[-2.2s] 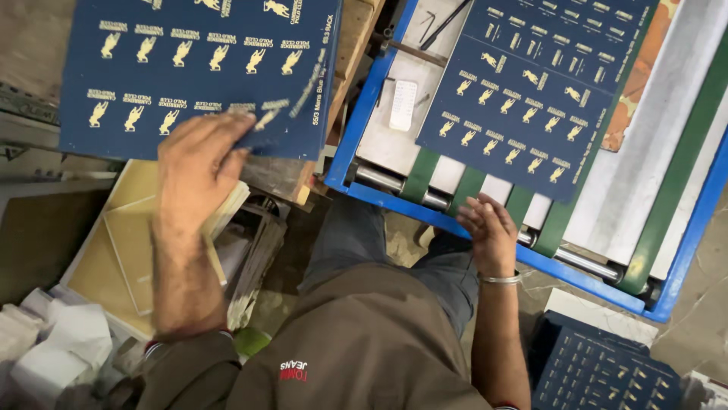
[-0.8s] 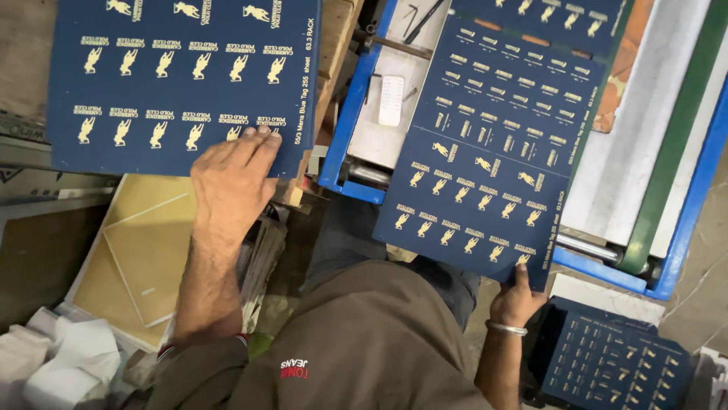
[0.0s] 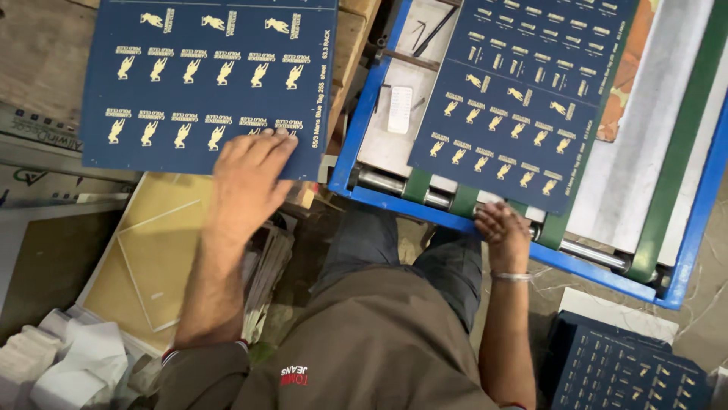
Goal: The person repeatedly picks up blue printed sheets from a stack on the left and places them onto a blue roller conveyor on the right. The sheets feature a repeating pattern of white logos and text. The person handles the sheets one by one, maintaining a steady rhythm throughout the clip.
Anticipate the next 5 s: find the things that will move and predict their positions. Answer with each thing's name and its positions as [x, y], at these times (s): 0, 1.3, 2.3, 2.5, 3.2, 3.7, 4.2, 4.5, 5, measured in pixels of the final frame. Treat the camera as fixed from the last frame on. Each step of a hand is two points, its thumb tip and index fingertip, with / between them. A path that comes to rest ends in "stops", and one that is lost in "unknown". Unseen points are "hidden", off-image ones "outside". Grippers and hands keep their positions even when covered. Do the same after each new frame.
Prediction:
blue printed sheet: [212, 80] [530, 127] [532, 101] [572, 4] [572, 4] [572, 4] [572, 4] [572, 4] hidden
blue printed sheet: hidden [203, 76] [203, 76] [207, 71] [409, 107] [525, 141] [516, 146] [526, 117] [546, 57]
left hand: [287, 183]/[290, 139] [275, 163]/[276, 132] [281, 182]/[285, 148] [257, 181]/[260, 144] [339, 205]/[323, 156] [280, 169]/[281, 141] [285, 177]/[291, 147] [292, 182]/[292, 148] [278, 184]/[274, 144]
right hand: [508, 212]/[500, 207] [566, 236]/[576, 225] [548, 203]/[556, 198] [532, 204]/[525, 199] [506, 198]/[512, 187] [558, 243]/[563, 237] [536, 265]/[543, 257] [549, 225]/[558, 217] [494, 216]/[487, 208]

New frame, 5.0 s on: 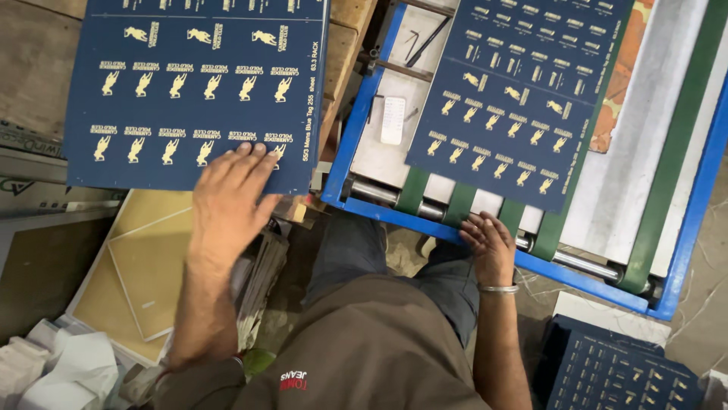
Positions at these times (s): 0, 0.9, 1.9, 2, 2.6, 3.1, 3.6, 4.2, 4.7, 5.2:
blue printed sheet: [198, 87] [456, 108] [508, 132] [507, 120] [526, 70] [526, 70] [526, 70] [526, 70] hidden hidden
blue printed sheet: hidden [197, 90] [197, 90] [197, 90] [221, 103] [399, 117] [508, 142] [501, 137] [532, 10] [532, 10]
blue printed sheet: hidden hidden hidden hidden [188, 88] [188, 88] [188, 88] [188, 88] [193, 94] [283, 120]
left hand: [275, 193]/[271, 154] [296, 184]/[284, 141] [279, 194]/[283, 157] [281, 194]/[283, 157] [300, 196]/[297, 161] [325, 202]/[307, 158] [280, 172]/[278, 138] [278, 189]/[281, 154] [277, 195]/[277, 156] [392, 231]/[396, 199]
right hand: [490, 222]/[482, 213] [538, 205]/[547, 194] [549, 237]/[556, 228] [549, 222]/[556, 215] [447, 212]/[438, 193] [501, 198]/[509, 186] [556, 243]/[565, 235] [542, 251]/[550, 242] [519, 213]/[512, 209] [417, 209]/[401, 193]

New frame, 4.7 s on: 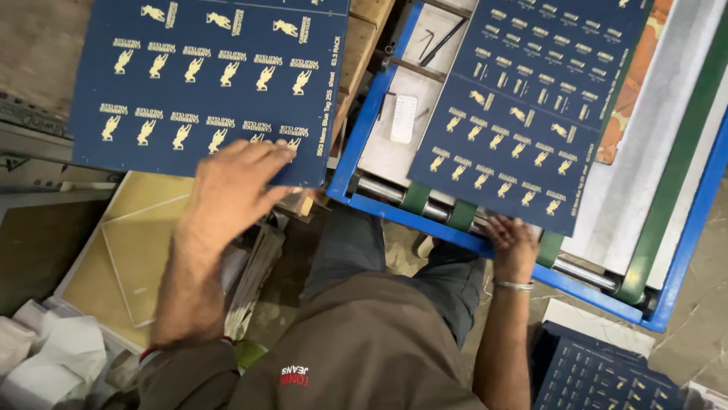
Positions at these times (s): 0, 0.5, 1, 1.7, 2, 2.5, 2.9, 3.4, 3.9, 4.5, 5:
blue printed sheet: [210, 82] [302, 115] [501, 111] [498, 170] [511, 148] [530, 91] [530, 91] [530, 91] [530, 91] hidden hidden
blue printed sheet: hidden [206, 87] [206, 87] [206, 87] [206, 87] [207, 89] [289, 108] [495, 116] [502, 159] [521, 130] [513, 85]
left hand: [286, 190]/[288, 150] [399, 232]/[406, 200] [287, 174]/[290, 138] [283, 185]/[289, 139] [280, 191]/[289, 146] [274, 193]/[285, 152] [380, 211]/[383, 173] [297, 169]/[295, 124] [287, 180]/[294, 137] [284, 178]/[293, 143] [267, 151]/[268, 121]
right hand: [518, 220]/[511, 216] [423, 212]/[407, 194] [552, 217]/[566, 224] [525, 288]/[536, 277] [544, 253]/[553, 252] [512, 214]/[507, 209] [421, 227]/[418, 190] [544, 210]/[555, 202] [538, 272]/[543, 266] [544, 235]/[551, 228] [484, 211]/[475, 201]

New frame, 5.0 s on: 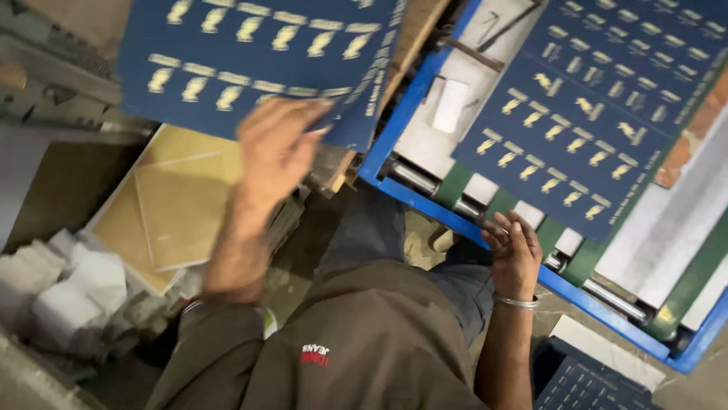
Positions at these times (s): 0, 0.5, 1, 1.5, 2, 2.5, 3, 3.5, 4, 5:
blue printed sheet: [259, 59] [427, 110] [577, 153] [563, 176] [588, 145] [618, 114] [618, 114] hidden hidden hidden
blue printed sheet: hidden [268, 45] [268, 45] [268, 45] [268, 45] [268, 30] [379, 84] [589, 139] [575, 166] [680, 38]
blue printed sheet: hidden hidden hidden hidden hidden hidden [299, 22] [299, 22] [299, 22] [256, 55]
left hand: [317, 130]/[324, 100] [407, 218]/[407, 168] [327, 140]/[334, 107] [328, 149]/[344, 115] [324, 152]/[339, 119] [304, 147]/[317, 109] [416, 196]/[424, 172] [344, 142]/[351, 104] [326, 154]/[342, 118] [304, 137]/[315, 101]
right hand: [519, 224]/[511, 212] [511, 206]/[514, 190] [602, 260]/[615, 257] [552, 301]/[567, 293] [582, 247]/[592, 242] [541, 239]/[536, 230] [445, 225]/[442, 190] [590, 237]/[607, 236] [544, 291]/[553, 285] [518, 220]/[510, 208]

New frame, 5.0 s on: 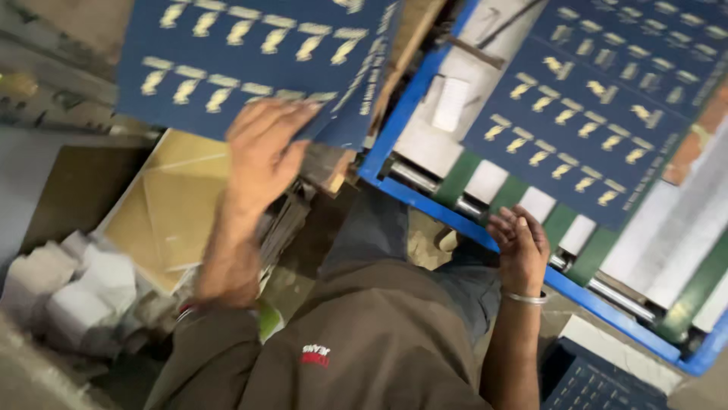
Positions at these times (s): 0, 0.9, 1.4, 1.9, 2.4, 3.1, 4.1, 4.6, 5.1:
blue printed sheet: [253, 63] [582, 128] [551, 172] [575, 138] [590, 114] [590, 114] hidden hidden hidden
blue printed sheet: hidden [258, 59] [258, 59] [258, 59] [256, 51] [524, 124] [586, 153] [603, 104] [603, 104]
blue printed sheet: hidden hidden hidden hidden hidden [267, 45] [267, 45] [258, 55] [386, 104]
left hand: [303, 141]/[312, 106] [320, 133]/[325, 102] [321, 153]/[332, 111] [316, 163]/[328, 123] [295, 134]/[306, 102] [351, 157]/[347, 109] [327, 153]/[339, 126] [301, 145]/[308, 110] [440, 239]/[450, 192]
right hand: [524, 219]/[516, 207] [611, 243]/[628, 231] [555, 298]/[569, 286] [590, 246]/[602, 245] [534, 223]/[527, 211] [579, 224]/[593, 217] [581, 274]/[592, 266] [531, 230]/[522, 218] [467, 205]/[469, 179]

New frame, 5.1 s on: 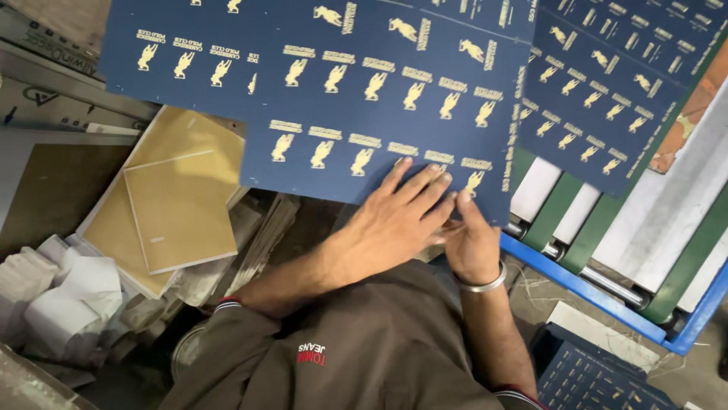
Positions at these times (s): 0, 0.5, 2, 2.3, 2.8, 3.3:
blue printed sheet: [387, 97] [585, 127] [592, 115] [592, 115] [592, 115] hidden
blue printed sheet: [180, 51] [180, 51] [263, 43] [276, 48] [465, 125] [575, 161]
left hand: [440, 233]/[450, 186] [322, 121]/[325, 94] [310, 146]/[316, 115] [328, 140]/[330, 116] [374, 177]/[369, 127] [327, 139]/[337, 114]
right hand: [467, 198]/[468, 172] [600, 240]/[619, 247] [538, 224]/[527, 215] [497, 211]/[487, 192] [549, 211]/[561, 200] [583, 270]/[599, 260]

